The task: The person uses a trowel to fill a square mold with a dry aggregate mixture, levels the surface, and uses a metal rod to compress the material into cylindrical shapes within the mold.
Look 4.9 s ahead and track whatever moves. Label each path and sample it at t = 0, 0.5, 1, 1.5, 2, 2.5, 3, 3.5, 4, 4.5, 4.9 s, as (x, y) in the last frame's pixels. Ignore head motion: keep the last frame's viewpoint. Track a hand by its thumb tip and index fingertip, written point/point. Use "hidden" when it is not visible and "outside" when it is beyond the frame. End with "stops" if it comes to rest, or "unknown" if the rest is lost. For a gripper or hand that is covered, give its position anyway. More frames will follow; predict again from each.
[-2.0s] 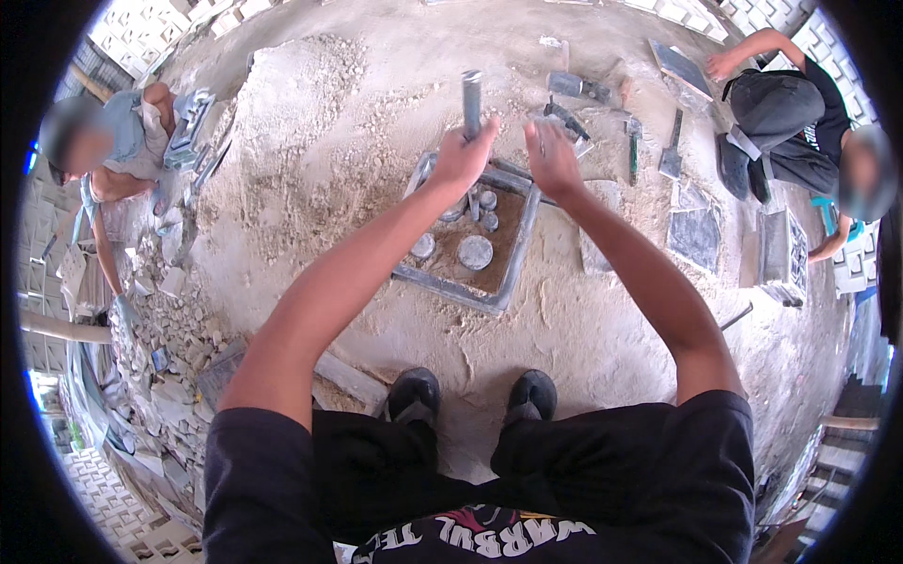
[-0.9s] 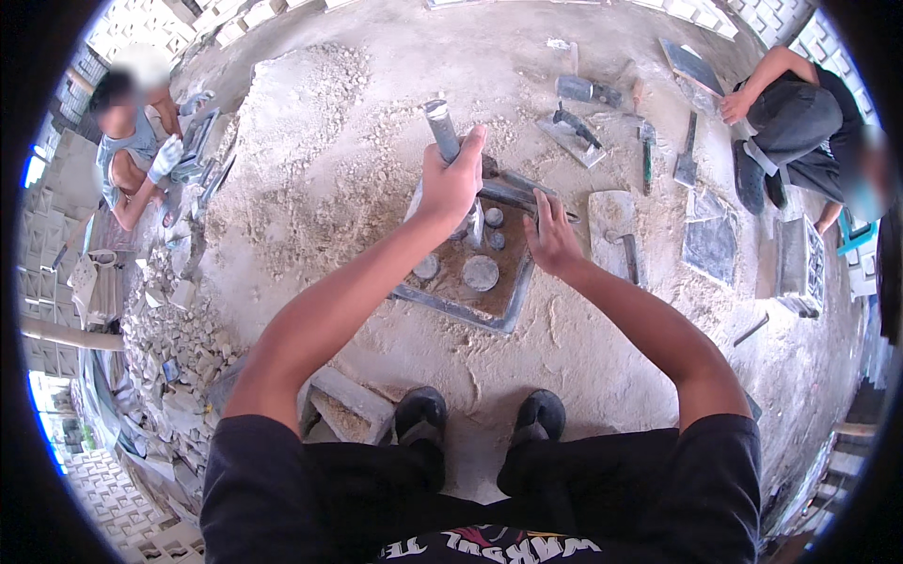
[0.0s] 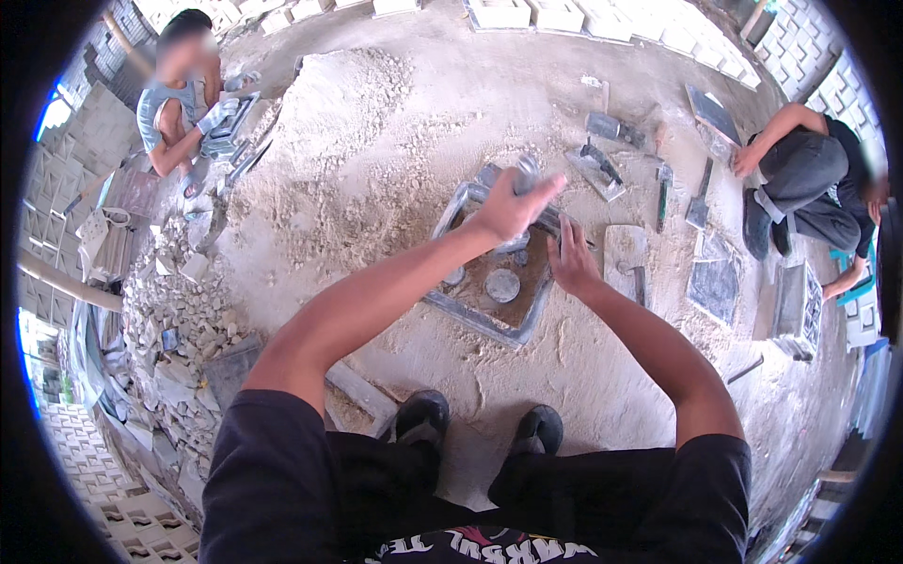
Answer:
metal tamping hammer with rod handle: (522, 190) (524, 187) (512, 195) (508, 190) (511, 194) (509, 193) (511, 190) (510, 190) (579, 202) (574, 207) (576, 216)
left hand: (555, 183)/(530, 209) (561, 178)/(533, 207) (544, 184)/(523, 213) (543, 181)/(523, 210) (546, 186)/(525, 213) (544, 186)/(524, 213) (542, 179)/(521, 213) (544, 148)/(526, 164) (459, 205)/(438, 187) (469, 227)/(439, 205) (500, 262)/(499, 226)
right hand: (552, 241)/(565, 215) (555, 232)/(566, 210) (510, 265)/(548, 206) (513, 264)/(538, 210) (508, 267)/(545, 205) (511, 264)/(543, 207) (547, 224)/(566, 196) (522, 225)/(522, 193) (555, 176)/(558, 209) (561, 166)/(561, 202) (567, 174)/(562, 215)

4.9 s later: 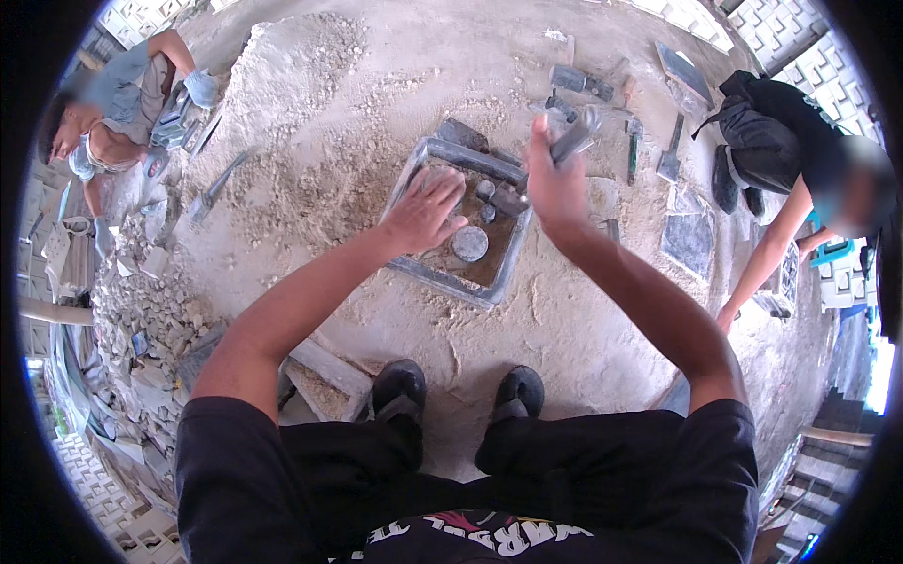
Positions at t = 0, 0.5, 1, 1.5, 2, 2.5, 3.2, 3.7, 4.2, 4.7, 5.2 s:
metal tamping hammer with rod handle: (543, 165) (540, 175) (539, 213) (517, 184) (472, 176) (446, 205) (459, 202) (473, 211) (494, 223) (507, 238) (486, 225)
left hand: (462, 219)/(458, 181) (477, 234)/(467, 218) (445, 183)/(441, 157) (417, 158)/(419, 150) (408, 147)/(419, 155) (416, 150)/(420, 163) (420, 160)/(423, 151) (423, 165)/(423, 145) (428, 169)/(421, 140) (428, 171)/(426, 139) (395, 199)/(412, 157)
right hand: (532, 121)/(528, 165) (544, 96)/(542, 147) (513, 173)/(524, 214) (486, 169)/(505, 192) (440, 153)/(466, 177) (406, 213)/(416, 215) (421, 186)/(438, 214) (438, 200)/(454, 231) (469, 204)/(481, 236) (479, 216)/(487, 241) (452, 194)/(469, 238)

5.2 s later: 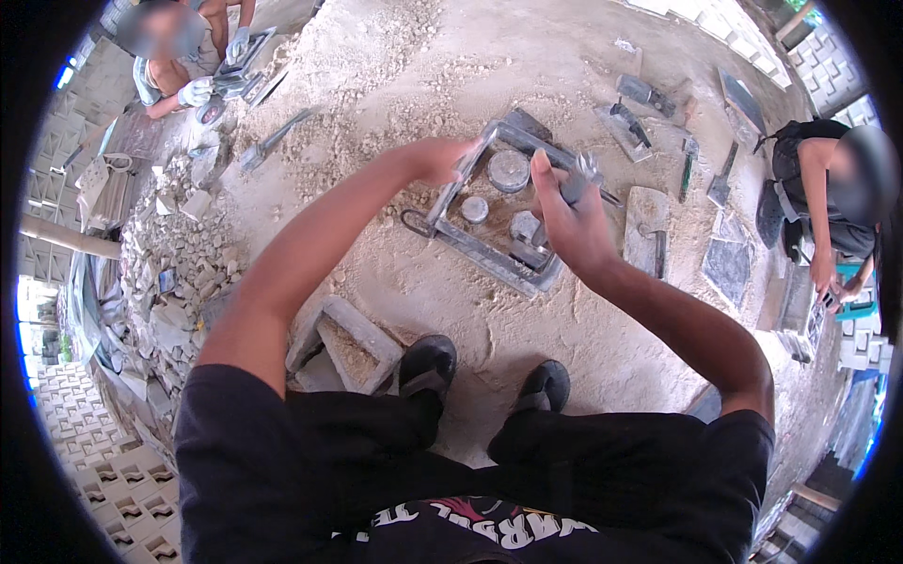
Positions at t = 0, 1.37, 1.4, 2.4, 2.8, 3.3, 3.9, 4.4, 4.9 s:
metal tamping hammer with rod handle: (559, 209) (445, 171) (443, 175) (449, 119) (477, 117) (495, 80) (491, 96) (488, 119) (507, 124)
left hand: (460, 176)/(482, 139) (483, 169)/(463, 201) (482, 172)/(462, 200) (490, 109)/(462, 139) (510, 108)/(486, 134) (527, 71)/(507, 98) (516, 84)/(499, 116) (514, 115)/(500, 140) (446, 144)/(458, 157)
right hand: (533, 174)/(539, 219) (549, 213)/(564, 184) (548, 211)/(563, 182) (564, 217)/(568, 196) (566, 217)/(569, 197) (566, 221)/(567, 199) (568, 222)/(566, 200) (567, 214)/(569, 194) (465, 78)/(484, 124)

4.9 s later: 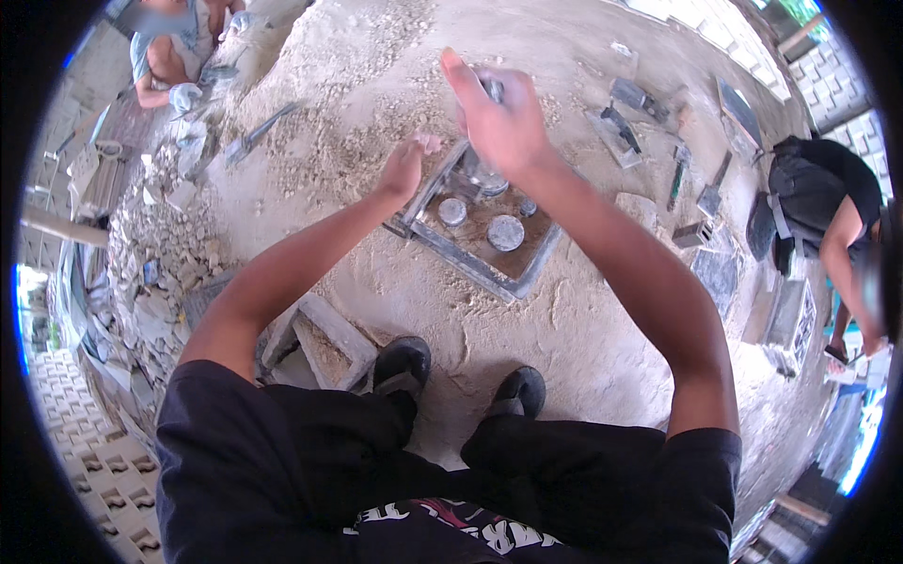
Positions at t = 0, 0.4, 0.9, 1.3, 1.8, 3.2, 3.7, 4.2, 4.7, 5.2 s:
metal tamping hammer with rod handle: (488, 127) (498, 184) (508, 201) (516, 233) (485, 201) (547, 167) (563, 148) (554, 139) (571, 104) (549, 117)
left hand: (431, 143)/(443, 156) (447, 162)/(446, 182) (450, 160)/(446, 175) (451, 156)/(439, 183) (454, 151)/(443, 182) (451, 155)/(434, 182) stops
right hand: (445, 77)/(464, 126) (458, 133)/(468, 176) (508, 122)/(510, 178) (457, 199)/(469, 236) (417, 189)/(454, 229) (521, 139)/(540, 174) (566, 84)/(570, 130) (559, 82)/(560, 116) (610, 19)/(598, 45) (538, 63)/(548, 80)

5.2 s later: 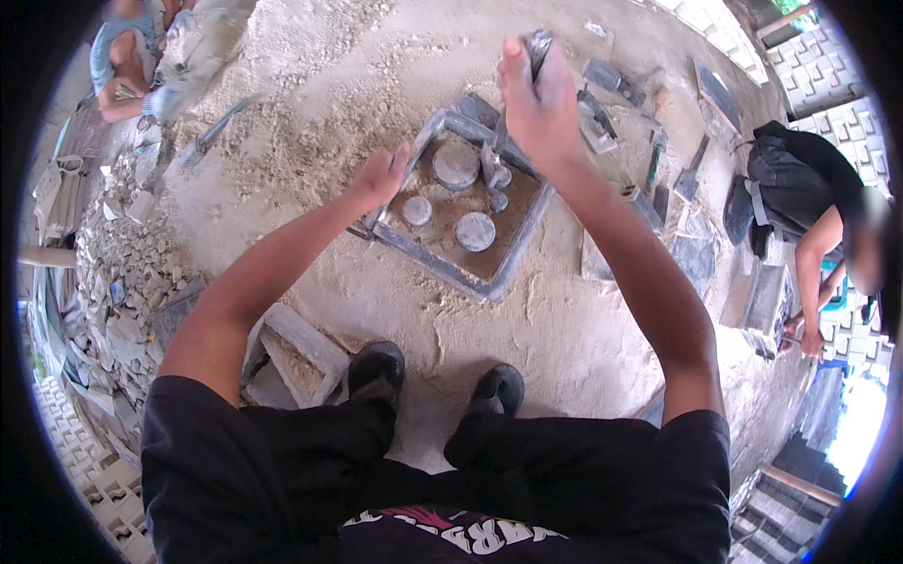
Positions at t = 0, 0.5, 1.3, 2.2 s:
metal tamping hammer with rod handle: (516, 107) (503, 78) (562, 127) (581, 165)
left hand: (408, 144)/(388, 179) (406, 146)/(388, 179) (408, 144)/(387, 175) (421, 156)/(406, 144)
right hand: (505, 47)/(515, 65) (480, 34)/(497, 81) (565, 64)/(558, 113) (586, 100)/(574, 146)

